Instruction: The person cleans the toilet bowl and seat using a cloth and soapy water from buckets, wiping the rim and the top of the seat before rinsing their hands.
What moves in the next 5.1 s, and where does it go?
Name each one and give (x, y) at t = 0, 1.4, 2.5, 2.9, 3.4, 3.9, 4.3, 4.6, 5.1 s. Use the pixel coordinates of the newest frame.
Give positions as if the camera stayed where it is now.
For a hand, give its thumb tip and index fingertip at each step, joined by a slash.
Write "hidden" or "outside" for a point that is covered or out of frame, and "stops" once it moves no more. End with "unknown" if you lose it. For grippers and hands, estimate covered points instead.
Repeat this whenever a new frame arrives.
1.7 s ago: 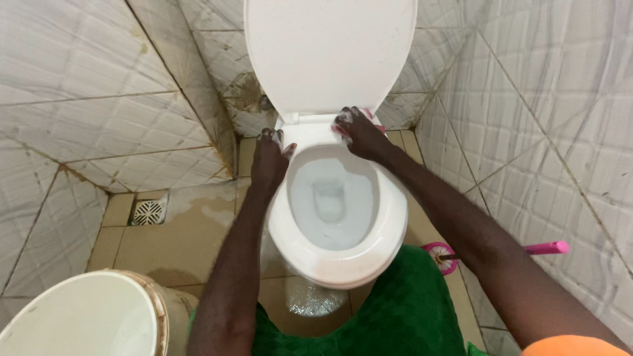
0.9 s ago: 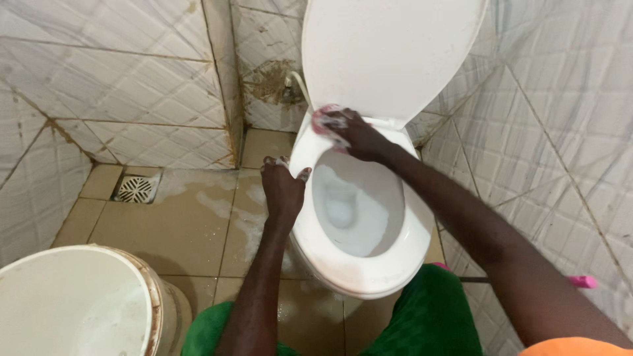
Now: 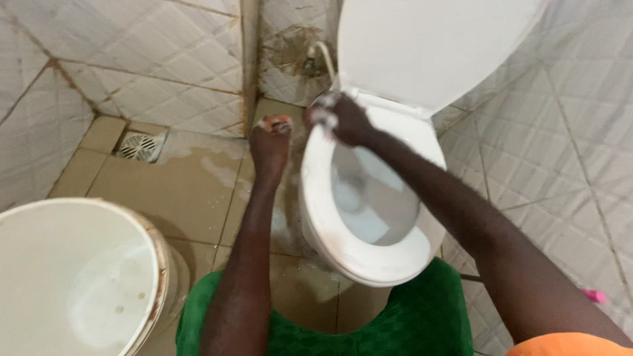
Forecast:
pink-red soapy cloth: (321, 114) (363, 98) (426, 162) (428, 183) (420, 228) (348, 235) (321, 135) (301, 135) (328, 225)
left hand: (286, 123)/(286, 120) (341, 144)/(347, 137) (340, 145)/(349, 141) (347, 144)/(353, 140) (347, 144)/(351, 140) (342, 129)/(348, 123) (279, 94)/(291, 85) (280, 91)/(292, 85) (293, 98)/(305, 95)
right hand: (318, 124)/(313, 121) (388, 127)/(375, 102) (426, 184)/(418, 156) (425, 199)/(416, 185) (418, 243)/(405, 221) (335, 265)/(343, 226) (299, 169)/(306, 142) (301, 150)/(300, 124) (331, 245)/(315, 231)

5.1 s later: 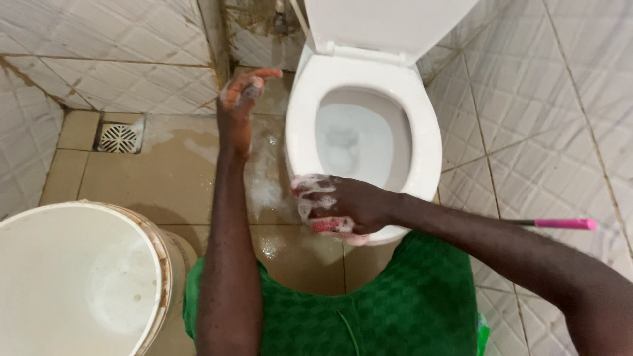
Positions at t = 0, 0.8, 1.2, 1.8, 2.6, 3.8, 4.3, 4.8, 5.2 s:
pink-red soapy cloth: (321, 213) (294, 105) (301, 187) (331, 224) (305, 97) (417, 135) (387, 216) (317, 191) (296, 121)
left hand: (260, 82)/(273, 76) (265, 90)/(267, 79) (274, 89)/(278, 83) (259, 81)/(264, 78) (276, 94)/(280, 91) (315, 129)/(315, 122) (313, 112)/(313, 107) (283, 98)/(285, 92) (272, 96)/(271, 88)
right hand: (327, 232)/(309, 221) (284, 105)/(280, 94) (296, 203)/(286, 191) (338, 247)/(310, 235) (302, 109)/(293, 94) (410, 154)/(399, 139) (384, 235)/(380, 202) (310, 220)/(319, 193) (287, 157)/(297, 121)

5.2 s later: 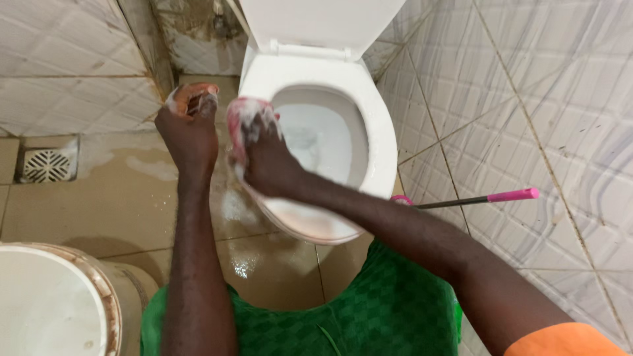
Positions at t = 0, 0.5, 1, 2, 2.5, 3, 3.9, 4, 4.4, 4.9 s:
pink-red soapy cloth: (245, 124) (261, 69) (318, 79) (363, 219) (337, 238) (415, 145) outside outside outside outside
white toilet seat: (318, 144) (318, 144) (318, 144) (340, 157) (344, 159) (398, 33) outside outside outside outside
left hand: (212, 99)/(210, 90) (219, 101)/(216, 94) (236, 104)/(232, 95) (315, 257)/(323, 219) (310, 259)/(322, 209) (340, 19)/(320, 4) outside outside outside outside
right hand: (240, 162)/(247, 124) (276, 107)/(255, 68) (333, 106)/(319, 75) (352, 229)/(348, 205) (337, 244)/(341, 224) (418, 130)/(414, 124) outside outside outside outside

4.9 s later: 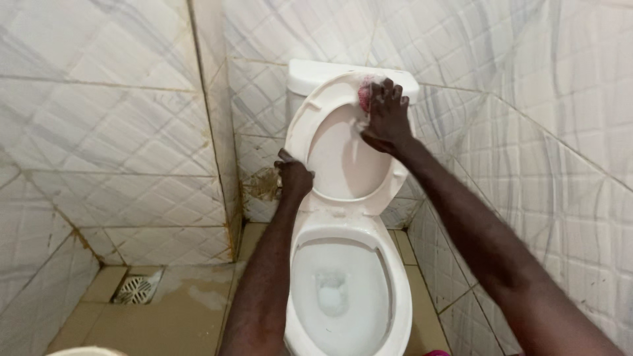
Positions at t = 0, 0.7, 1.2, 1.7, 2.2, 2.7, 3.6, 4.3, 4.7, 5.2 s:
pink-red soapy cloth: (367, 97) (311, 97) (324, 91) (327, 86) (355, 74) (399, 88) (386, 86) (408, 143) (403, 125) (401, 121)
left hand: (313, 172)/(281, 152) (314, 194)/(280, 174) (311, 236)/(304, 221) (311, 246)/(306, 233) (307, 251)/(300, 238) (302, 254)/(298, 242) (301, 255)/(297, 244) stops
right hand: (363, 114)/(377, 85) (322, 107)/(312, 95) (328, 109)/(320, 97) (330, 103)/(325, 92) (352, 89)/(346, 69) (396, 102)/(396, 87) (385, 97)/(383, 93) (410, 151)/(409, 142) (410, 138)/(405, 125) (404, 136)/(400, 122)

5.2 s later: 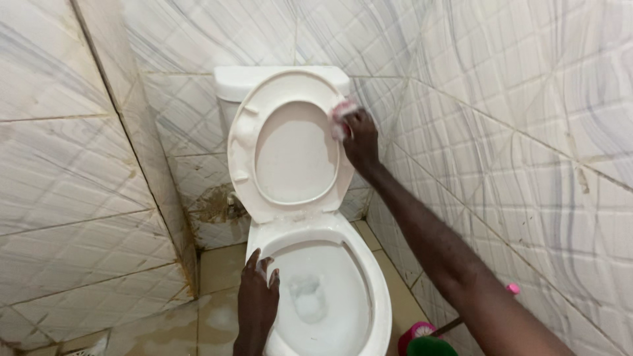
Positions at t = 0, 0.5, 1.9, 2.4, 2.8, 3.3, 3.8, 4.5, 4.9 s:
pink-red soapy cloth: (342, 117) (319, 103) (248, 126) (241, 162) (239, 162) (237, 151) (241, 124) (239, 169) (248, 188)
right hand: (348, 130)/(341, 119) (327, 111)/(323, 103) (250, 142)/(241, 137) (250, 177)/(245, 182) (256, 178)/(247, 181) (247, 168)/(241, 167) (252, 140)/(244, 144) (261, 179)/(249, 183) (268, 201)/(257, 203)

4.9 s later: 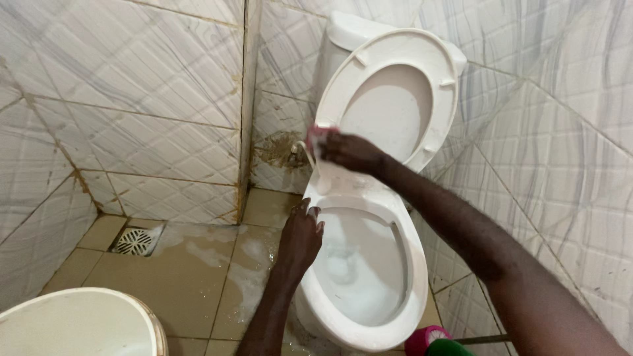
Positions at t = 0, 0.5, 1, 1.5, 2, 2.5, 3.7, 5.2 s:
pink-red soapy cloth: (318, 140) (322, 137) (327, 153) (370, 181) (340, 172) (332, 169) (421, 165) (447, 104)
left hand: (321, 224)/(315, 210) (321, 226)/(315, 211) (322, 226)/(315, 212) (322, 226)/(316, 211) (325, 230)/(318, 214) (328, 238)/(322, 222) (325, 238)/(320, 221) (321, 240)/(317, 226)
right hand: (332, 159)/(322, 158) (334, 163)/(327, 158) (337, 177)/(331, 171) (376, 201)/(372, 194) (344, 194)/(341, 193) (334, 192)/(328, 186) (424, 177)/(420, 172) (433, 124)/(437, 106)

